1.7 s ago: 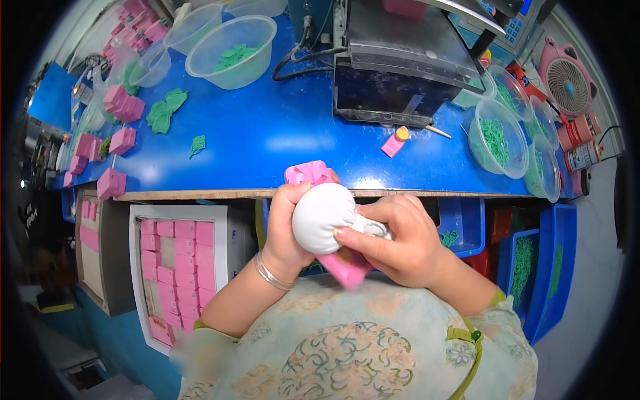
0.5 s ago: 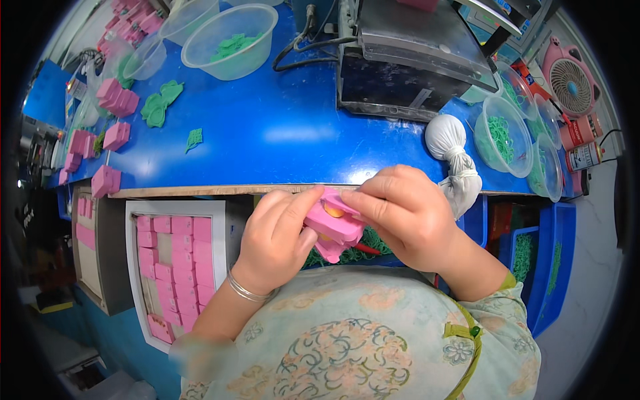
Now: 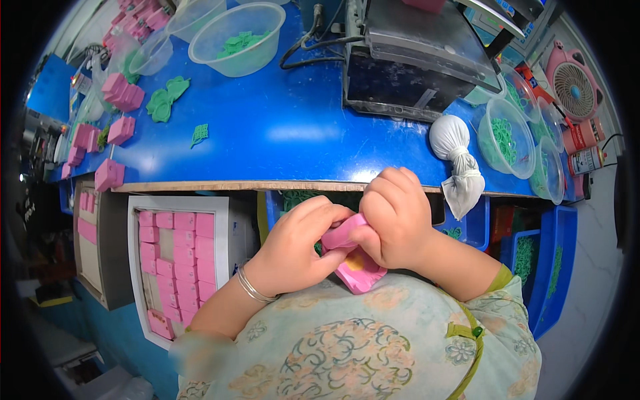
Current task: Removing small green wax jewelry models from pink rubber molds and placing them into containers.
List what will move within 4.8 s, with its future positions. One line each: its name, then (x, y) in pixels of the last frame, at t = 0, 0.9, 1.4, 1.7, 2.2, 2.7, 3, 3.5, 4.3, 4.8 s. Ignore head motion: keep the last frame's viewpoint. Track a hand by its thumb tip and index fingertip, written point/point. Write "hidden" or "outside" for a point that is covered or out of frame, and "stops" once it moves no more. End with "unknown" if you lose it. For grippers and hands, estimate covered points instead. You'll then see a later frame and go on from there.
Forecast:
pink rubber mold: (352, 254) (336, 233) (343, 219) (348, 223) (340, 201) (348, 213) (295, 149) (270, 140) (363, 182) (397, 128)
pink rubber mold: (425, 5) (425, 5) (425, 5) (425, 5) (425, 5) (425, 5) (425, 5) (456, 99) (282, 116) (290, 129)
small pink and yellow mold insert: (345, 230) (341, 221) (345, 214) (349, 220) hidden hidden hidden hidden hidden hidden
clear plastic plate: (428, 42) (428, 42) (428, 42) (428, 42) (428, 42) (428, 42) (430, 41) (439, 153) (376, 194) (396, 189)
left hand: (346, 245)/(347, 220) (338, 207)/(334, 190) (334, 209)/(338, 186) (338, 213)/(344, 179) (351, 220)/(341, 170) (344, 226)/(348, 181) (300, 178)/(288, 118) (328, 177)/(245, 95) (365, 206)/(381, 185) (326, 149)/(283, 91)
right hand: (344, 230)/(364, 212) (332, 241)/(330, 223) (344, 229)/(342, 208) (355, 214)/(357, 192) (352, 214)/(364, 190) (365, 218)/(359, 189) (481, 67)/(432, 71) (476, 225)/(433, 167) (387, 254)/(360, 216) (443, 251)/(403, 202)

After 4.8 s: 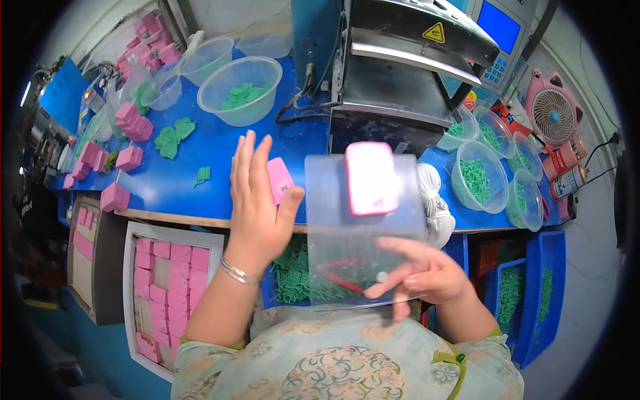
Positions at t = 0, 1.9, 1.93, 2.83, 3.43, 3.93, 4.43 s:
pink rubber mold: (371, 178) (291, 187) (288, 192) (315, 220) (410, 159) (419, 112) (403, 73)
clear plastic plate: (365, 230) (300, 243) (298, 245) (325, 238) (398, 229) (416, 177) (406, 120)
left hand: (310, 197)/(276, 146) (255, 248)/(224, 203) (277, 249)/(246, 198) (309, 257)/(311, 235) unknown
right hand: (413, 283)/(377, 242) (360, 290)/(320, 252) (353, 293)/(315, 256) (353, 289)/(330, 273) (454, 287)/(417, 235) (476, 227)/(433, 178) (467, 165)/(437, 136)

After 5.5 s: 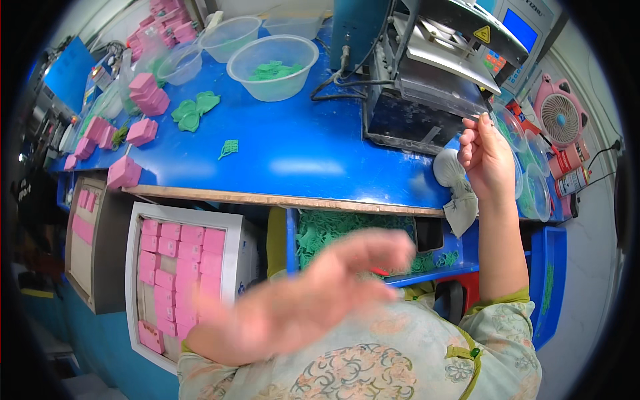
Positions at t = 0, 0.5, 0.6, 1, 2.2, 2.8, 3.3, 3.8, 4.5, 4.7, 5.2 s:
pink rubber mold: hidden hidden hidden (167, 280) (351, 242) (352, 299) (353, 240) (359, 246) (323, 241) (323, 244) (326, 237)
green wax ring model: hidden hidden hidden hidden hidden hidden hidden hidden (324, 222) (330, 237) (323, 227)
left hand: (186, 287)/(358, 283) (332, 340)/(358, 322) (275, 309)/(296, 320) (171, 284)/(158, 280) (362, 246)/(352, 228) (336, 326)/(365, 291) (364, 280)/(351, 218) (366, 285)/(362, 216) (288, 188)/(330, 200) (286, 187)/(337, 200) (291, 186)/(341, 204)
right hand: (487, 116)/(467, 121) (489, 116)/(473, 118) (488, 134)/(475, 142) (427, 177)/(422, 189) (360, 237)/(357, 250) (420, 186)/(404, 197) (368, 239)/(360, 237) (377, 238)/(365, 234) (337, 233)/(340, 213) (342, 246)/(337, 228) (351, 216)/(342, 227)

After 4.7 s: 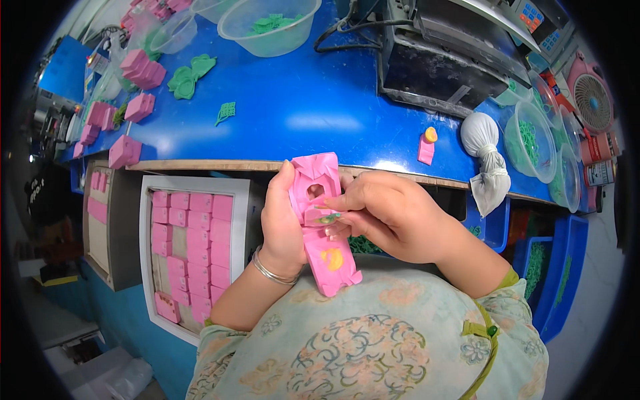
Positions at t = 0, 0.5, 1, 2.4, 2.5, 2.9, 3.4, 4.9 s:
pink rubber mold: (323, 222) (326, 215) (332, 198) (329, 196) (328, 187) (306, 122) (326, 116) (326, 116)
green wax ring model: (329, 217) (323, 201) hidden (335, 201) (336, 199) (391, 130) (358, 166) (363, 195)
left hand: (279, 155)/(341, 168) (286, 155)/(344, 175) (352, 208)/(333, 155) (318, 204)/(304, 132) (320, 213)/(296, 121) (323, 125)/(281, 91) (370, 187)/(365, 174) (374, 212)/(368, 198)
right hand: (343, 227)/(337, 207) (356, 189)/(347, 200) (340, 203)/(348, 195) (363, 216)/(355, 197) (365, 220)/(359, 196) (416, 151)/(383, 126) (381, 189)/(371, 135) (383, 201)/(376, 195)

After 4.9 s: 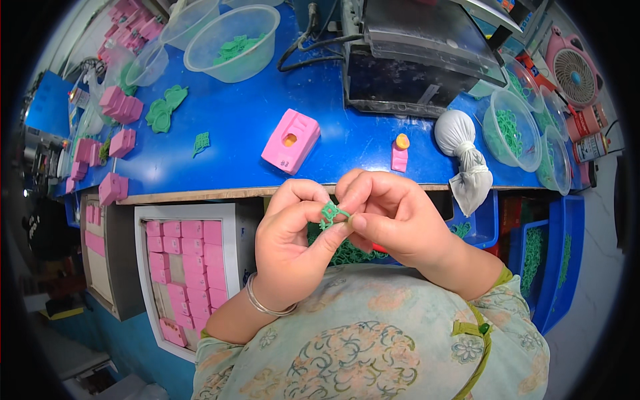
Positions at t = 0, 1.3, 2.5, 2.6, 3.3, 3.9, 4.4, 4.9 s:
white cloth powder pouch: (464, 155) (464, 155) (464, 155) (464, 155) (464, 155) (464, 155) (478, 159) (462, 140)
pink rubber mold: (291, 141) (291, 141) (291, 141) (291, 141) (299, 138) (341, 176) (330, 231) (332, 236)
green wax ring model: (334, 215) (381, 191) (346, 200) (347, 201) (551, 80) hidden hidden hidden
left hand: (349, 229)/(339, 217) (326, 219)/(323, 178) (324, 213)/(339, 221) (327, 213)/(342, 222) (296, 162)/(269, 127) (305, 179)/(300, 147) (295, 178)/(336, 187) (342, 236)/(337, 208)
right hand: (352, 220)/(345, 215) (383, 197)/(371, 201) (365, 198)/(360, 207) (365, 197)/(359, 206) (557, 95)/(558, 87) (363, 257)/(361, 213) (461, 195)/(486, 160) (463, 168)/(475, 140)

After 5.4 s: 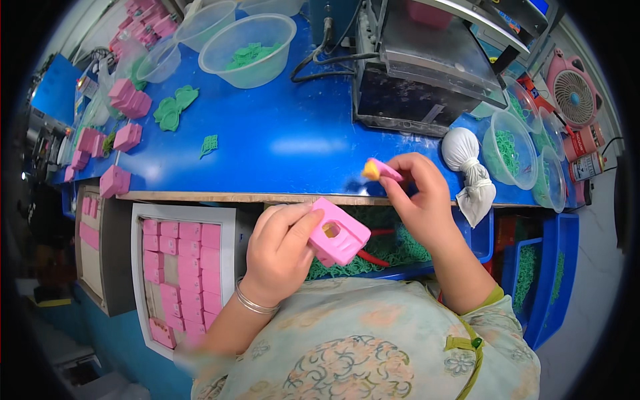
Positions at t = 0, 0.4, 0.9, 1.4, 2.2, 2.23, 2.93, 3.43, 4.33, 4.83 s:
pink rubber mold: (428, 14) (428, 14) (428, 14) (428, 14) (428, 14) (428, 14) (428, 14) (428, 14) (448, 43) (374, 199)
pink rubber mold: (336, 232) (343, 237) (359, 271) (367, 240) (346, 245) (346, 245) (346, 208) (347, 239) (279, 219) (346, 182)
small pink and yellow mold insert: (381, 171) (348, 236) (346, 250) (344, 243) (340, 233) (340, 233) hidden hidden hidden hidden
clear plastic plate: (436, 52) (436, 52) (436, 52) (436, 52) (436, 52) (436, 52) (436, 52) (436, 52) (453, 110) (356, 250)
left hand: (310, 235)/(316, 211) (316, 237)/(330, 210) (350, 262)/(348, 233) (354, 241)/(350, 223) (333, 216)/(336, 204) (332, 216)/(337, 203) (331, 219)/(341, 181) (342, 252)/(343, 211) (283, 221)/(288, 176) (357, 213)/(345, 136)
right hand: (389, 182)/(390, 172) (375, 245)/(364, 230) (343, 242)/(369, 220) (346, 219)/(360, 208) (339, 259)/(339, 236) (339, 259)/(340, 236) (358, 222)/(364, 194) (355, 243)/(355, 209) (482, 153)/(444, 155) (397, 273)/(362, 237)

